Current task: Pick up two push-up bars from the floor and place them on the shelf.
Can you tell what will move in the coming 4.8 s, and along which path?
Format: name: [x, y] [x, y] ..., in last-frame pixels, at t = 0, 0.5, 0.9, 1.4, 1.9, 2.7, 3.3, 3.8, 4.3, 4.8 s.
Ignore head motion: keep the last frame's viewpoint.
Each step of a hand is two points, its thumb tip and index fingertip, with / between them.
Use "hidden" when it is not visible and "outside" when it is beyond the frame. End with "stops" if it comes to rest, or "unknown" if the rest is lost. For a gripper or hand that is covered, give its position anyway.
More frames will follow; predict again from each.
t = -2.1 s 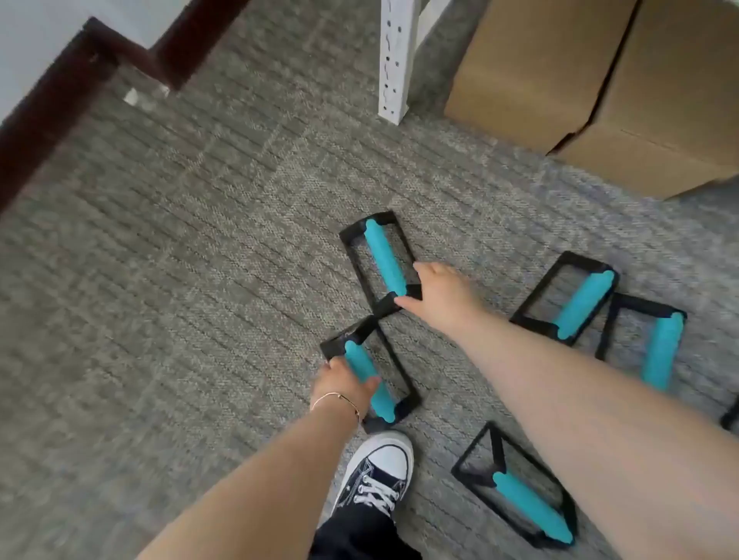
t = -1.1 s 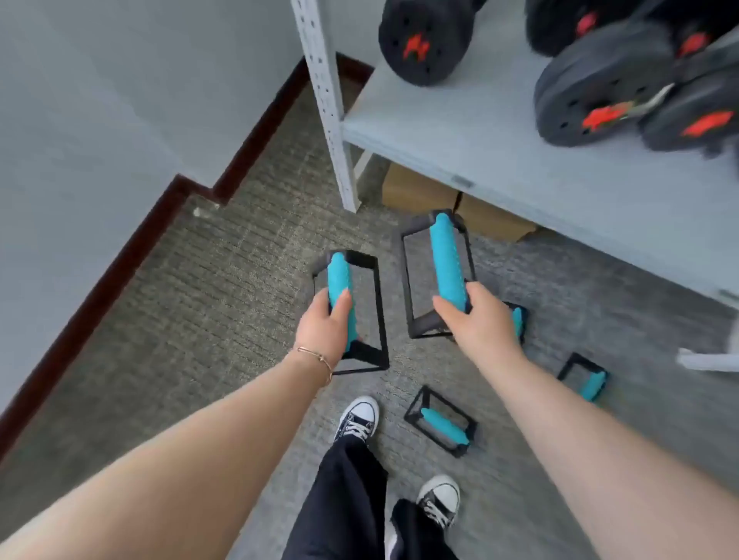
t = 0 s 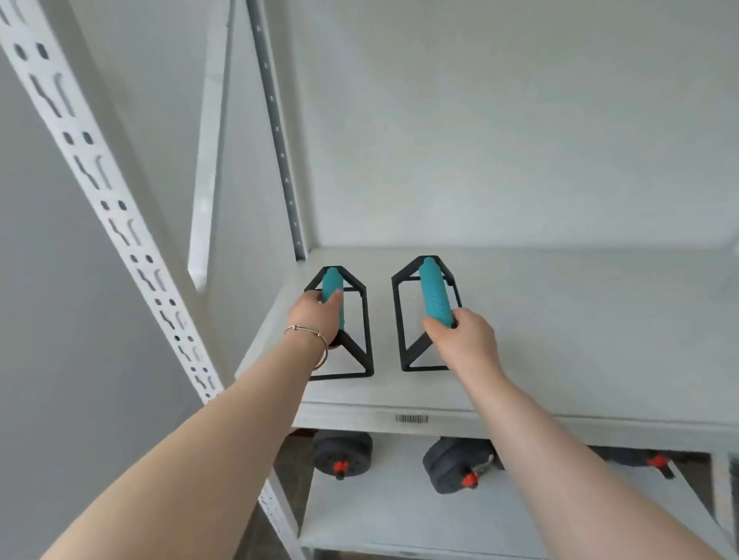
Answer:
black push-up bar with teal grip: outside outside outside outside outside outside outside outside [582, 325] [552, 311]
black push-up bar with teal grip: outside outside outside outside outside outside outside outside [688, 328] [633, 318]
left hand: [338, 289]/[335, 300] [339, 289]/[337, 304] [404, 339]/[383, 304] outside/[526, 517] outside outside outside outside [579, 341]/[562, 351] [544, 316]/[524, 321]
right hand: [430, 320]/[443, 334] [419, 317]/[430, 329] [455, 346]/[480, 320] outside/[643, 533] outside outside outside outside [697, 341]/[702, 342] [632, 320]/[643, 321]

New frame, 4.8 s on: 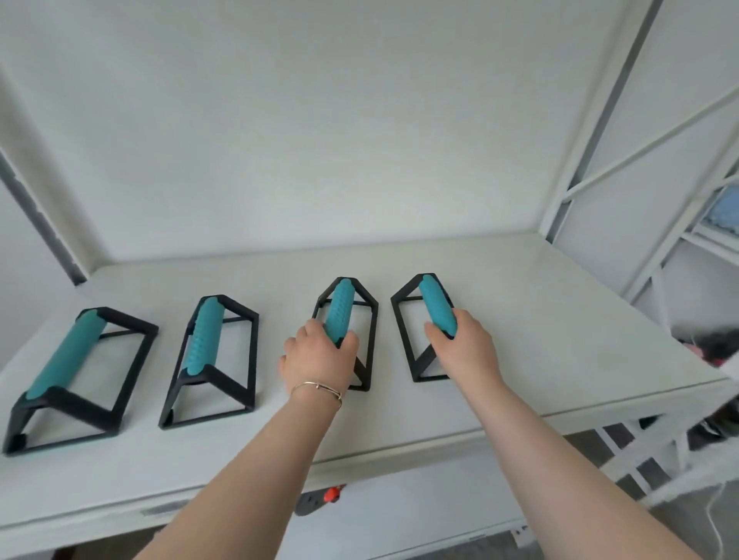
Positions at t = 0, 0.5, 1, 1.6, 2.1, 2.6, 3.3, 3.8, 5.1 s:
black push-up bar with teal grip: outside outside outside outside outside outside outside outside [504, 308]
black push-up bar with teal grip: outside outside outside outside outside outside outside outside [626, 297]
left hand: [344, 334]/[326, 341] [434, 491]/[403, 435] outside outside outside outside outside outside [540, 279]/[507, 266]
right hand: [430, 325]/[444, 322] [516, 477]/[532, 421] outside outside outside outside outside outside [614, 281]/[605, 254]

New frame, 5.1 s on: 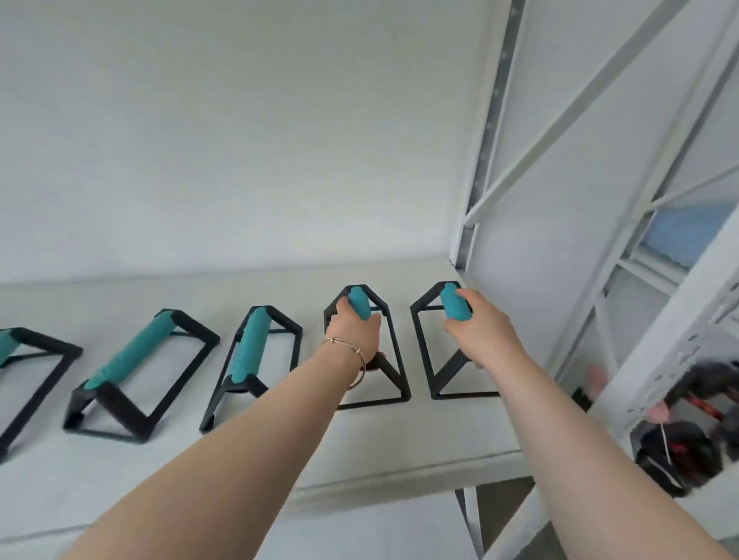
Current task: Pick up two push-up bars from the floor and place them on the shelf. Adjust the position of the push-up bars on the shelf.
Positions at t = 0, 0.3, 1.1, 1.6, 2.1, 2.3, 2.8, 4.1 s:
black push-up bar with teal grip: [25, 375] [25, 375] [25, 375] [25, 375] [38, 392] [71, 366] [133, 309] [135, 291]
black push-up bar with teal grip: [365, 344] [368, 342] [367, 325] [367, 325] [367, 325] [367, 325] [367, 325] hidden
black push-up bar with teal grip: [457, 338] [445, 330] [449, 345] hidden hidden hidden hidden hidden
left hand: [373, 314]/[351, 298] [378, 310]/[356, 295] [258, 347]/[241, 299] outside outside outside outside [6, 276]/[17, 273]
right hand: [453, 319]/[455, 287] [443, 314]/[447, 286] [329, 332]/[347, 288] outside/[30, 312] outside/[11, 342] [20, 352]/[42, 326] [94, 295]/[96, 281] [70, 271]/[100, 271]

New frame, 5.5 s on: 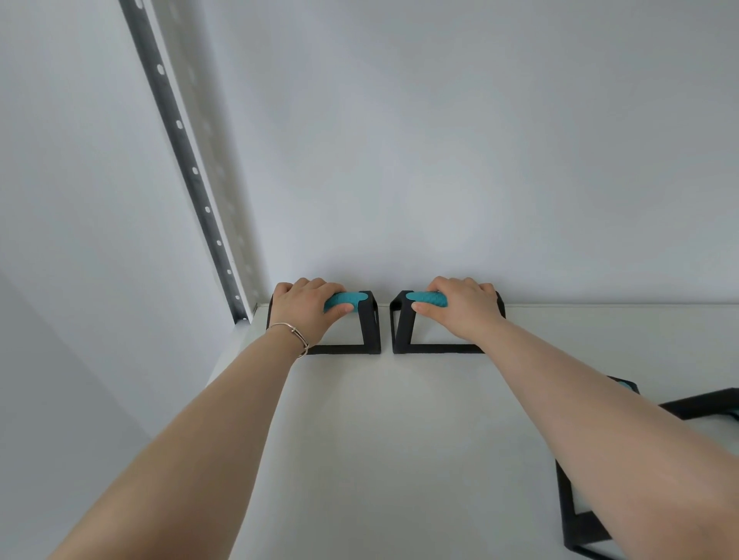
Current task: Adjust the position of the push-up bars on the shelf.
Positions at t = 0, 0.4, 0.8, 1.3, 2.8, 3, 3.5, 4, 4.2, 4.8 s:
black push-up bar with teal grip: [587, 491] [587, 491] [587, 491] [587, 491] [563, 476] [489, 478] [326, 438] [314, 414] [313, 405] [312, 391]
black push-up bar with teal grip: [709, 405] [709, 405] [709, 405] [709, 405] [664, 446] [614, 438] [506, 405] [479, 394] [476, 390] [466, 383]
left hand: [347, 300]/[342, 293] [347, 299]/[342, 293] [346, 299]/[341, 292] [347, 300]/[343, 294] [600, 449]/[549, 435] [519, 455]/[479, 442] [337, 422]/[335, 392] [350, 394]/[332, 373] [349, 387]/[332, 365] [346, 373]/[331, 352]
right hand: [416, 301]/[431, 298] [416, 302]/[431, 299] [416, 302]/[432, 300] [415, 302]/[431, 301] [699, 450]/outside [645, 450]/[676, 426] [497, 412]/[491, 377] [443, 381]/[453, 375] [441, 377]/[452, 371] [429, 363]/[439, 360]

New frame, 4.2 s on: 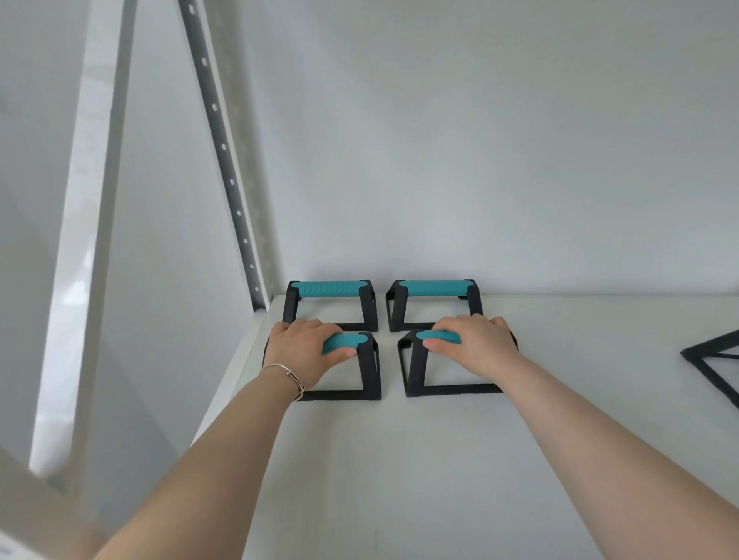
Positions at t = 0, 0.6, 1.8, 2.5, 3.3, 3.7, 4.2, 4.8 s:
left hand: [354, 343]/[339, 332] [352, 335]/[338, 325] [356, 330]/[341, 322] [326, 276]/[312, 259] [291, 291]/[318, 273] [292, 293]/[318, 274] [330, 287]/[330, 270] [353, 329]/[355, 317]
right hand: [426, 337]/[436, 337] [416, 328]/[425, 330] [416, 328]/[423, 327] [418, 270]/[428, 260] [426, 286]/[419, 278] [427, 287]/[421, 280] [426, 279]/[433, 276] [413, 336]/[424, 326]

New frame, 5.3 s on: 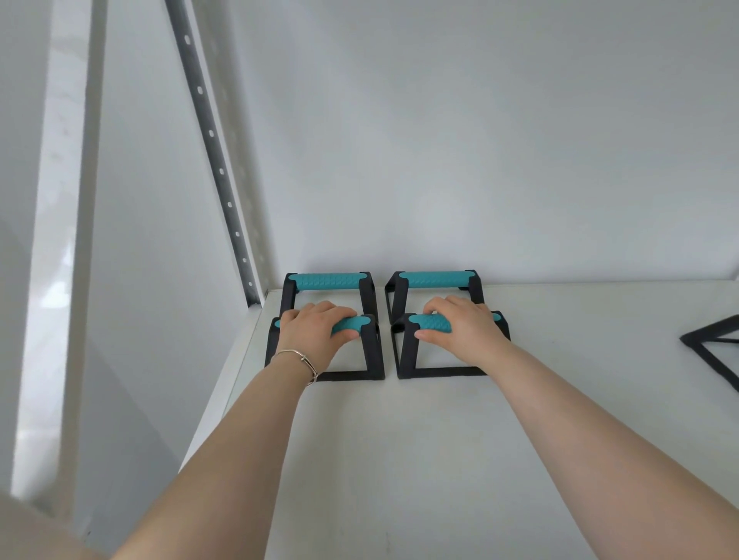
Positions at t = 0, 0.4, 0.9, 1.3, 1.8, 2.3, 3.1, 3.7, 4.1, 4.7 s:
black push-up bar with teal grip: [716, 346] [716, 346] [716, 346] [716, 346] [716, 346] [716, 346] [656, 370] [457, 383] [318, 425] [314, 429]
black push-up bar with teal grip: hidden hidden hidden hidden hidden outside outside outside [530, 473] [505, 460]
left hand: [355, 325]/[355, 309] [355, 324]/[355, 310] [356, 325]/[354, 310] [354, 325]/[355, 311] [359, 328]/[356, 305] [607, 331]/[574, 287] outside [577, 401]/[546, 369] [326, 442]/[338, 403] [359, 425]/[346, 399]
right hand: [418, 329]/[428, 320] [417, 329]/[427, 317] [417, 331]/[426, 317] [418, 330]/[426, 319] [421, 327]/[432, 298] [662, 330]/[695, 296] outside [716, 395]/[710, 382] [509, 435]/[492, 411] [461, 417]/[473, 410]

